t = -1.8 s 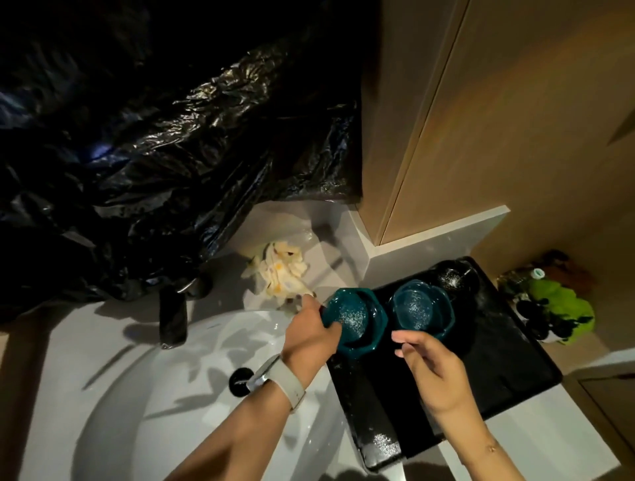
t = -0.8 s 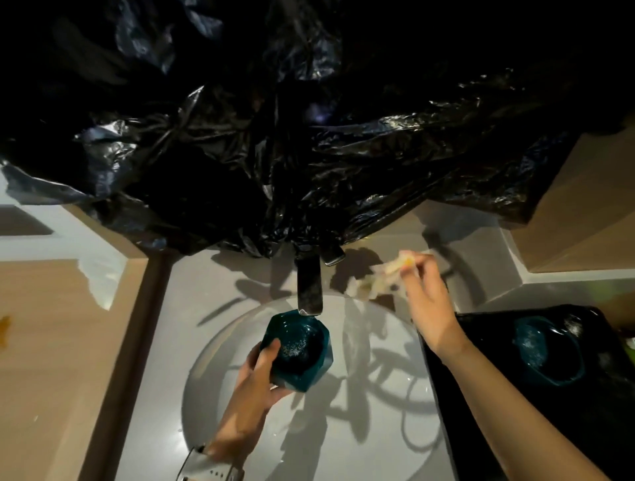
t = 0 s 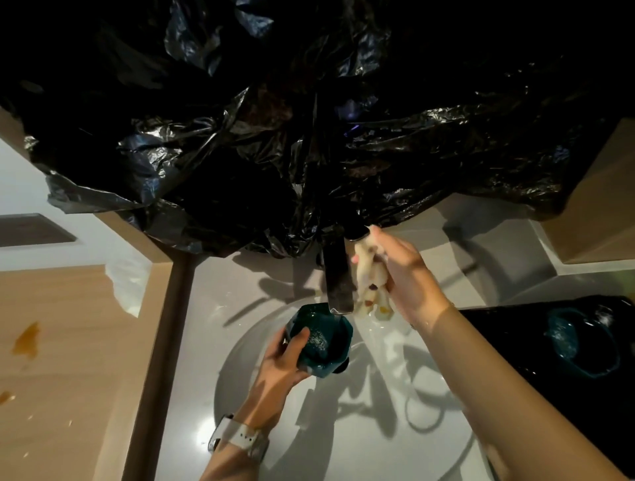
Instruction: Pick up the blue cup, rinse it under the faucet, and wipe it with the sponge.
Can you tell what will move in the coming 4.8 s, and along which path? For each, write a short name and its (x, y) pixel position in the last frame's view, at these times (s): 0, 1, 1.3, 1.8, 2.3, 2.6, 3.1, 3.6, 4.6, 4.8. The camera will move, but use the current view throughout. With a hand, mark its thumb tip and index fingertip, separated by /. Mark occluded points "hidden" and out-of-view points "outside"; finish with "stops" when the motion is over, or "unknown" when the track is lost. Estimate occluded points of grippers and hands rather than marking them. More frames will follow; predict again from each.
teal faceted cup: (320, 339) (323, 334) (304, 338) (332, 345) (329, 354) (325, 357) (324, 346) stops
cream patterned cleaning cloth: (371, 281) (415, 381) (419, 390) (349, 331) (337, 340) (331, 358) (326, 353) (336, 355) (360, 324) (358, 340)
left hand: (314, 338)/(310, 324) (332, 336)/(320, 306) (309, 331)/(297, 315) (319, 330)/(324, 314) (319, 331)/(324, 318) (315, 338)/(321, 325) (312, 322)/(320, 312) (322, 326)/(328, 315) (314, 328)/(322, 317) (312, 329)/(319, 317)
right hand: (372, 232)/(356, 247) (422, 351)/(407, 353) (418, 371)/(407, 370) (349, 322)/(344, 319) (338, 326)/(334, 334) (329, 370)/(326, 366) (335, 356)/(330, 351) (343, 346)/(341, 353) (372, 316)/(369, 325) (362, 339)/(353, 343)

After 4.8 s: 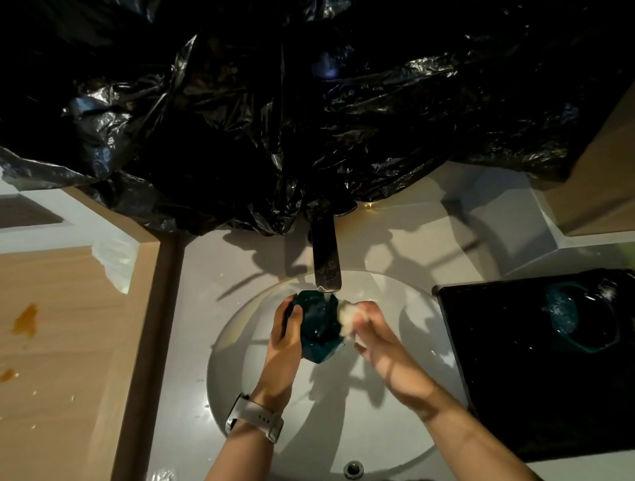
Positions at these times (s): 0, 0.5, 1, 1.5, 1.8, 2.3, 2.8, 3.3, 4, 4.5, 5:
teal faceted cup: (317, 325) (314, 320) (310, 318) (309, 312) (316, 321) (314, 319) (311, 317) (309, 321) (311, 320) (315, 321) (322, 324)
cream patterned cleaning cloth: (348, 317) (338, 314) (334, 314) (329, 316) (336, 310) (335, 323) (332, 311) (331, 309) (328, 309) (330, 304) (325, 304)
left hand: (301, 306)/(309, 295) (303, 305)/(299, 285) (298, 304)/(298, 287) (304, 299)/(297, 280) (313, 317)/(299, 296) (306, 294)/(309, 296) (302, 295)/(302, 300) (301, 288)/(308, 292) (305, 304)/(298, 303) (301, 289)/(305, 293) (320, 322)/(302, 292)
right hand: (350, 317)/(342, 321) (319, 313)/(324, 322) (320, 315)/(316, 307) (326, 307)/(310, 310) (328, 295)/(321, 300) (321, 326)/(309, 332) (333, 296)/(318, 299) (324, 299)/(315, 316) (336, 292)/(320, 295) (338, 295)/(325, 301) (335, 289)/(324, 298)

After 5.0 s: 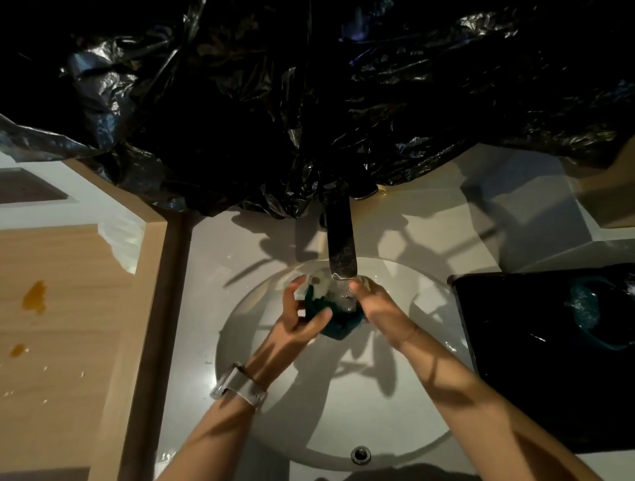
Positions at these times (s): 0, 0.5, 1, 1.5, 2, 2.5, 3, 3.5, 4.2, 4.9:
teal faceted cup: (333, 311) (352, 313) (342, 307) (320, 316) (317, 312) (321, 313) (318, 318) (322, 314) (321, 299) (318, 294)
cream patterned cleaning cloth: (336, 292) (349, 290) (375, 290) (342, 300) (335, 300) (327, 304) (318, 291) (347, 305) (356, 295) (352, 294)
left hand: (332, 310)/(313, 278) (344, 333)/(336, 327) (334, 287)/(345, 292) (293, 294)/(328, 290) (295, 289)/(325, 293) (299, 289)/(329, 293) (301, 275)/(324, 299) (291, 280)/(318, 290) (317, 286)/(329, 287) (308, 273)/(327, 280)
right hand: (348, 276)/(336, 285) (347, 272)/(343, 293) (366, 294)/(362, 284) (339, 330)/(331, 310) (332, 320)/(324, 307) (324, 323)/(322, 310) (313, 294)/(309, 285) (330, 277)/(324, 293) (341, 292)/(334, 290) (333, 289)/(337, 282)

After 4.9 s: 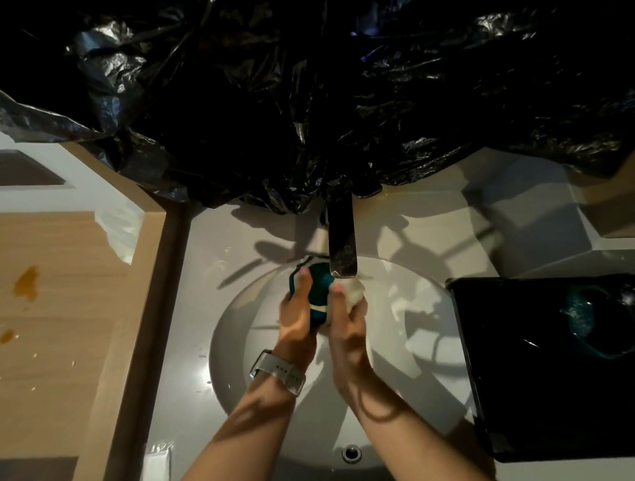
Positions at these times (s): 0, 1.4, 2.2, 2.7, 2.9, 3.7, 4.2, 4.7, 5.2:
teal faceted cup: (316, 292) (315, 299) (308, 297) (312, 295) (318, 294) (312, 306) (310, 305) (311, 309) (318, 310)
cream patterned cleaning cloth: (350, 293) (330, 280) (343, 292) (342, 294) (344, 307) (329, 301) (328, 302) (326, 306) (331, 316)
left hand: (307, 270)/(326, 278) (305, 273)/(315, 274) (295, 269)/(311, 278) (295, 271)/(313, 276) (303, 273)/(321, 285) (316, 267)/(344, 289) (305, 267)/(340, 284) (310, 269)/(341, 287) (320, 271)/(342, 280)
right hand: (332, 286)/(335, 280) (324, 274)/(321, 278) (322, 278)/(322, 278) (325, 286)/(322, 286) (335, 278)/(327, 278) (315, 287)/(310, 287) (312, 291)/(307, 296) (310, 285)/(305, 294) (320, 275)/(314, 289)

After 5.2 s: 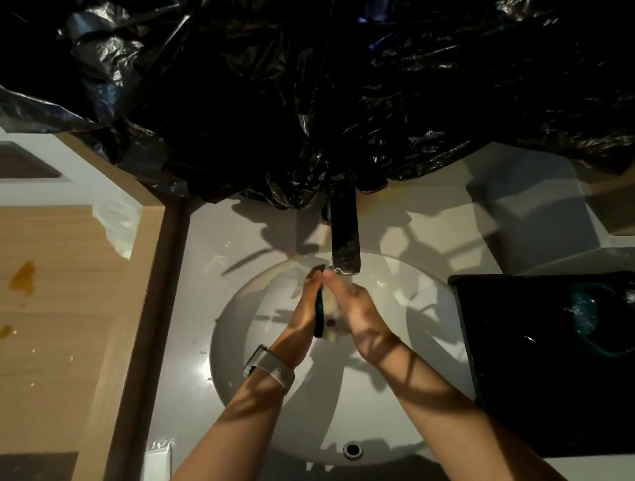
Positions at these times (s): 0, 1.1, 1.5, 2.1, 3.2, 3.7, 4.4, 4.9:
cream patterned cleaning cloth: (333, 312) (368, 292) (338, 298) (322, 286) (333, 294) (346, 299) (346, 297) (345, 288)
left hand: (322, 267)/(344, 276) (304, 269)/(341, 281) (319, 269)/(352, 286) (316, 272)/(334, 284) (316, 268)/(338, 281) (312, 273)/(342, 278) (298, 279)/(328, 285) (298, 270)/(318, 282)
right hand: (322, 271)/(316, 286) (350, 300)/(359, 294) (334, 301)/(335, 298) (331, 291)/(319, 294) (341, 291)/(335, 301) (348, 305)/(342, 287) (337, 301)/(336, 298) (336, 283)/(337, 295)

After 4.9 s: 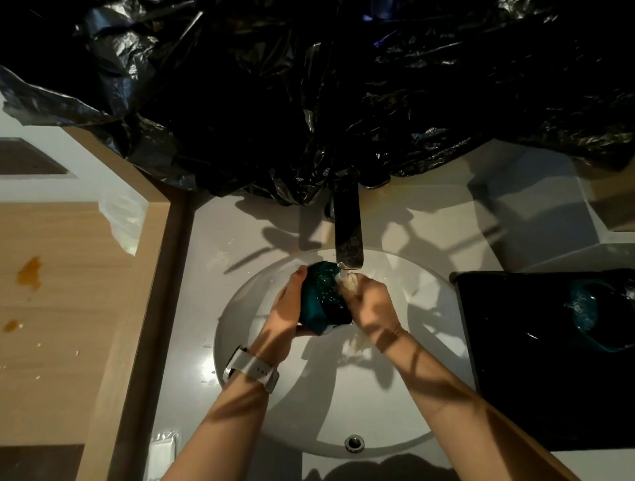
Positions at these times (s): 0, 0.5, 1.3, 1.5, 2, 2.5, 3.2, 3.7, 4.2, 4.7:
teal faceted cup: (324, 298) (323, 287) (325, 291) (320, 292) (318, 301) (318, 297) (349, 294) (347, 287) (342, 287) (326, 309)
cream patterned cleaning cloth: (347, 284) (352, 285) (354, 284) (344, 277) (326, 291) (321, 300) (414, 317) (381, 323) (377, 319) (337, 278)
left hand: (301, 265)/(320, 277) (318, 258)/(315, 259) (333, 288)/(311, 265) (332, 266)/(317, 271) (316, 269)/(315, 279) (318, 257)/(314, 273) (328, 275)/(348, 283) (323, 259)/(350, 268) (340, 308)/(332, 292) (320, 277)/(328, 294)
right hand: (339, 279)/(339, 290) (352, 277)/(341, 298) (351, 287)/(346, 298) (338, 276)/(340, 285) (333, 302)/(320, 295) (319, 292)/(315, 302) (426, 289)/(400, 298) (359, 264)/(371, 299) (352, 267)/(344, 276) (334, 280)/(330, 273)

